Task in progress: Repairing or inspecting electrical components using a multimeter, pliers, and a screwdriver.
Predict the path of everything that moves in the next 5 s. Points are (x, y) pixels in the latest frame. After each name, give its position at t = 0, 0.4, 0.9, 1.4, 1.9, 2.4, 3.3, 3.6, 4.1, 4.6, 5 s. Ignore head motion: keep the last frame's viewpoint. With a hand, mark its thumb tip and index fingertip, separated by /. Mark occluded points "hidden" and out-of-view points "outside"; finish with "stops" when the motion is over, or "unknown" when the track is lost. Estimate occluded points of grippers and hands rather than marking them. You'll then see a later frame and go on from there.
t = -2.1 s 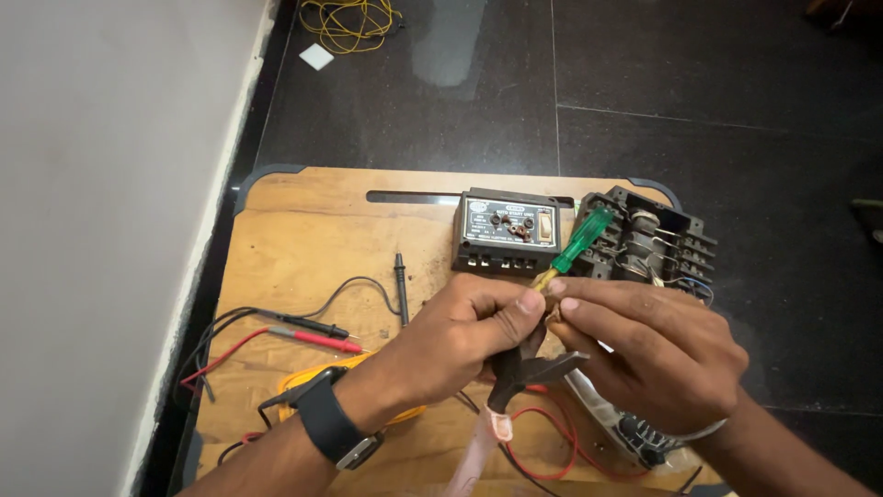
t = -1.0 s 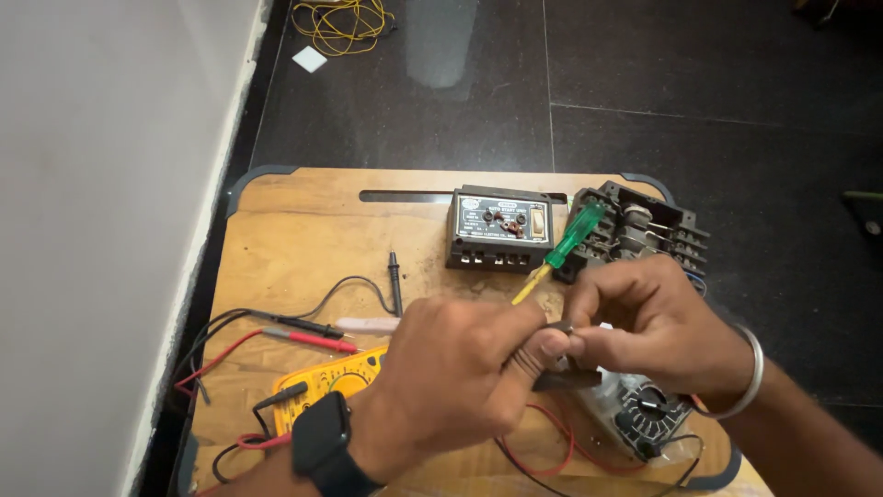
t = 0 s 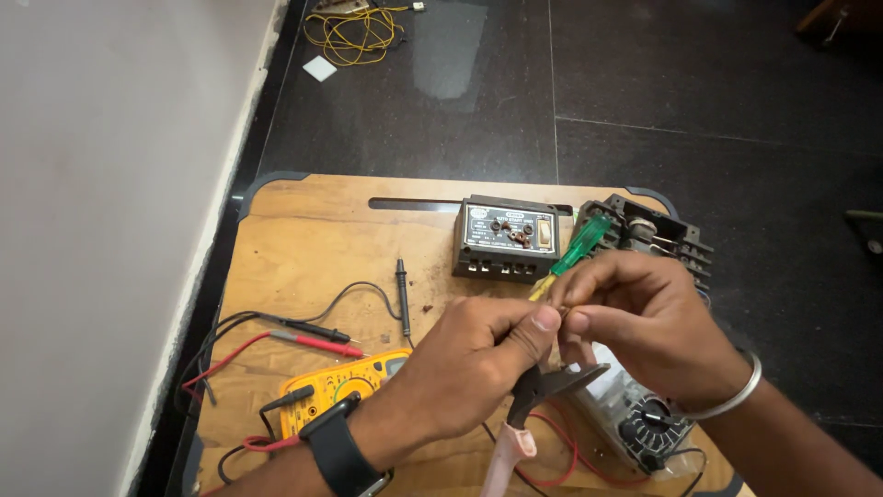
pink-handled pliers: (524, 400) (532, 409) (529, 415) (532, 390) (472, 295) (415, 251) (372, 194) stops
left hand: (552, 311)/(535, 362) (556, 326)/(570, 363) (559, 328)/(566, 386) (554, 301)/(556, 360) (453, 204)/(473, 259) (365, 167)/(402, 221) (303, 150)/(357, 190) (302, 151)/(356, 189) (304, 143)/(354, 186) (309, 143)/(353, 187) (322, 142)/(354, 184)
right hand: (579, 317)/(571, 310) (566, 330)/(546, 323) (572, 341)/(557, 334) (571, 293)/(555, 303) (561, 228)/(570, 222) (541, 233)/(551, 240) (580, 317)/(585, 317) (616, 269)/(626, 263) (576, 298)/(578, 291) (544, 310)/(528, 297) (548, 315)/(537, 309)

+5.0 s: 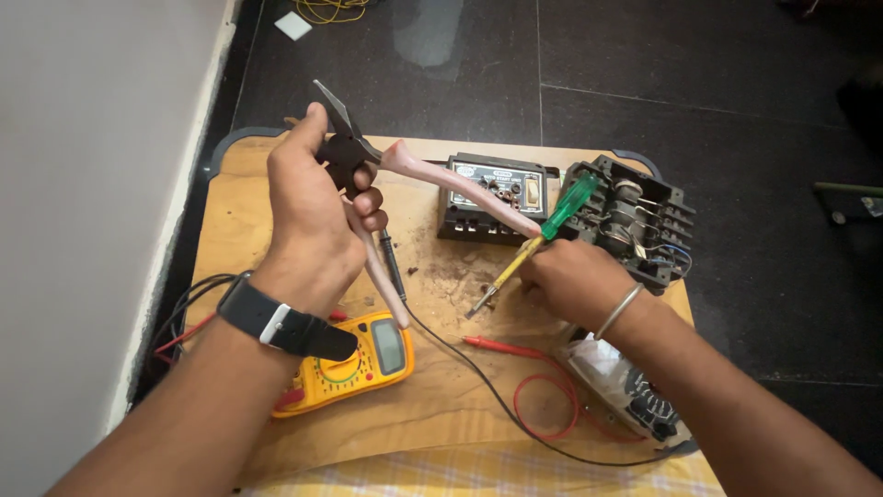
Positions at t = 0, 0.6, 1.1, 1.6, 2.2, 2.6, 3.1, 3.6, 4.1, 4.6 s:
pink-handled pliers: (362, 163) (361, 159) (421, 210) (428, 214) (416, 210) (388, 232) (349, 215) (435, 259) (474, 236) (357, 143)
left hand: (308, 106)/(343, 151) (310, 104)/(346, 150) (392, 118)/(399, 184) (426, 146)/(411, 194) (433, 190)/(419, 200) (408, 190)/(403, 195) (351, 143)/(338, 133) (447, 176)/(431, 175) (523, 253)/(491, 224) (378, 182)/(352, 136)
right hand: (537, 287)/(526, 282) (542, 241)/(534, 254) (545, 223)/(539, 210) (542, 232)/(538, 226) (556, 291)/(551, 286) (542, 294)/(542, 286) (541, 224)/(552, 226) (471, 398)/(464, 230) (465, 329)/(454, 275) (542, 236)/(541, 238)

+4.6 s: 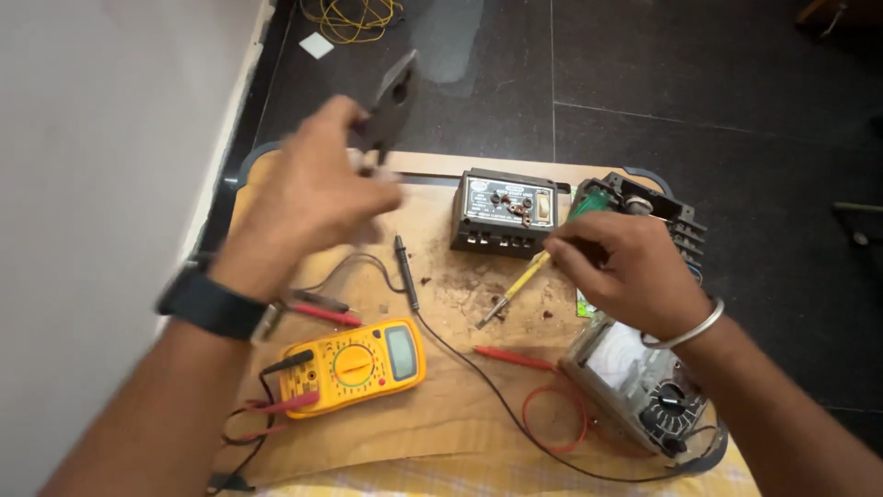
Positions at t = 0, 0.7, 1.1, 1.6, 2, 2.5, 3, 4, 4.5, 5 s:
pink-handled pliers: (373, 152) (345, 213) (359, 217) (343, 224) stops
green and yellow screwdriver: (539, 261) (554, 253) (583, 241) (617, 280) (668, 304) (636, 251) (620, 253) (768, 284) (764, 278) (765, 314)
left hand: (391, 190)/(367, 144) (355, 240)/(323, 192) (367, 233)/(344, 189) (495, 308)/(493, 309) (484, 276)/(467, 269) (534, 244)/(536, 230) (540, 248)/(558, 231) (533, 235)/(543, 217) (515, 258)/(537, 232) (515, 233)/(539, 216)
right hand: (551, 246)/(550, 248) (539, 295)/(507, 284) (558, 240)/(533, 241) (590, 294)/(599, 290) (553, 309)/(553, 301) (571, 246)/(563, 239) (562, 246)/(565, 247) (578, 247)/(571, 222) (584, 235)/(585, 222) (587, 254)/(588, 242)

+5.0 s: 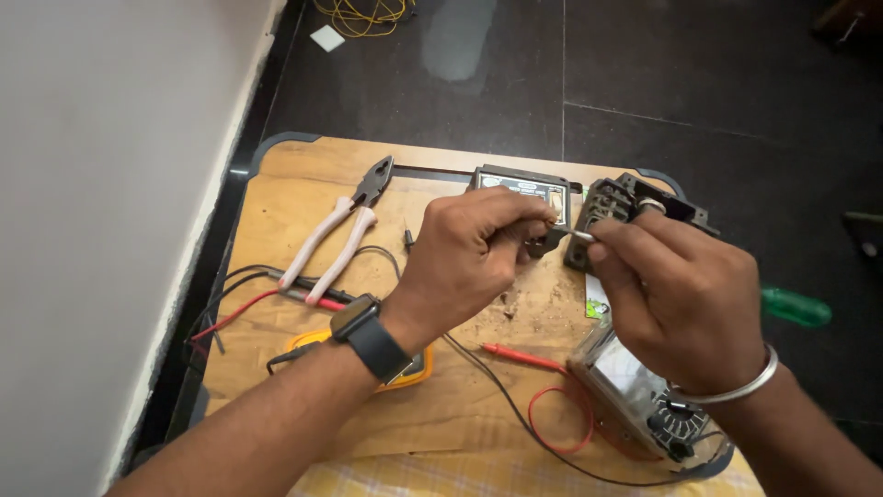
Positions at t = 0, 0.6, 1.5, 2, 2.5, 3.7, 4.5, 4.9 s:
green and yellow screwdriver: (768, 300) (763, 288) (751, 292) (772, 272) (812, 253) (782, 270) (650, 294) (590, 313)
left hand: (524, 225)/(548, 209) (500, 194)/(529, 183) (537, 215)/(549, 202) (531, 225)/(554, 216) (517, 218)/(546, 208) (522, 221)/(545, 214) (461, 137)/(474, 153) (524, 196)/(515, 200)
right hand: (594, 247)/(595, 235) (598, 248)/(598, 245) (582, 230)/(586, 208) (588, 226)/(591, 218) (628, 211)/(620, 217) (589, 239)/(589, 226) (557, 303)/(555, 303) (526, 246)/(514, 224)

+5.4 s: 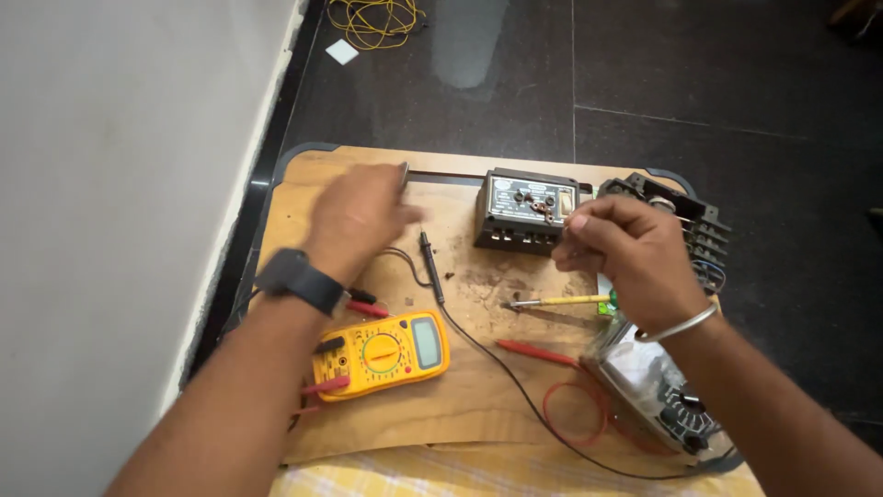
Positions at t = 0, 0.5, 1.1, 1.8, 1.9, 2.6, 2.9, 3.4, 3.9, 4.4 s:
pink-handled pliers: (400, 179) (368, 211) (455, 195) (514, 234) (518, 232) (545, 187) (517, 210) (510, 254) (508, 254) (523, 298)
left hand: (419, 217)/(395, 205) (366, 213)/(342, 199) (465, 205)/(448, 212) (491, 246)/(481, 237) (491, 247)/(484, 233) (568, 268)/(525, 267) (549, 228)/(523, 191) (567, 264)/(563, 225) (547, 254)/(534, 239) (550, 290)/(534, 246)
right hand: (579, 216)/(566, 223) (568, 232)/(560, 239) (596, 207)/(597, 207) (583, 229)/(573, 211) (587, 225)/(572, 213) (656, 199)/(647, 200) (615, 217)/(603, 221) (598, 222)/(566, 205) (592, 229)/(587, 216) (584, 231)/(654, 212)

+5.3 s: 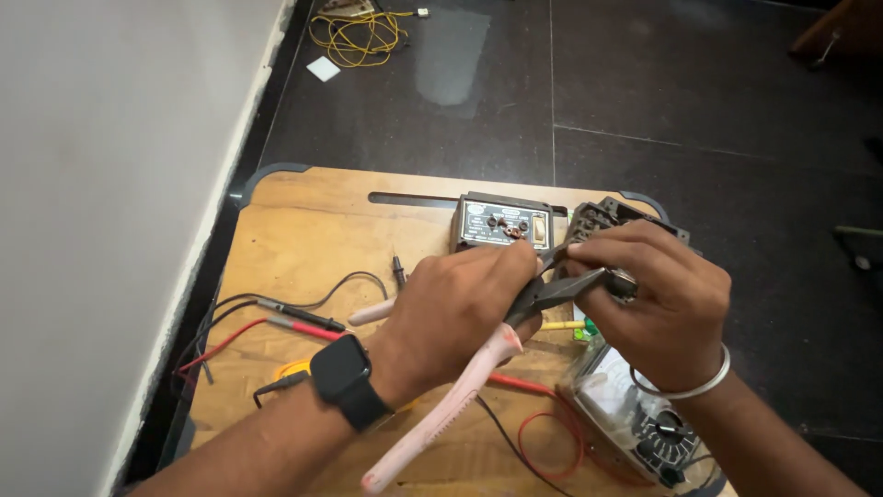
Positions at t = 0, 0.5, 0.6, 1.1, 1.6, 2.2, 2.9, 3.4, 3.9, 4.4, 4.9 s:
small metal contact piece: (564, 250) (574, 244) (576, 246) (586, 231) (566, 241) (569, 244) (567, 246) (566, 247) (573, 246) (581, 241) (587, 237)
left hand: (535, 318)/(522, 266) (541, 324)/(524, 281) (542, 324)/(525, 282) (547, 329)/(525, 281) (537, 319)/(519, 275) (544, 323)/(522, 281) (537, 311)/(519, 274) (539, 314)/(525, 271) (540, 307)/(530, 276) (547, 314)/(534, 284) (551, 312)/(539, 283)
right hand: (561, 262)/(572, 245) (575, 255)/(589, 241) (575, 257)/(589, 245) (603, 234)/(604, 220) (568, 258)/(575, 240) (581, 254)/(580, 249) (573, 275)/(570, 265) (572, 265)/(576, 255) (593, 245)/(592, 246) (585, 252)/(594, 242) (592, 242)/(600, 241)

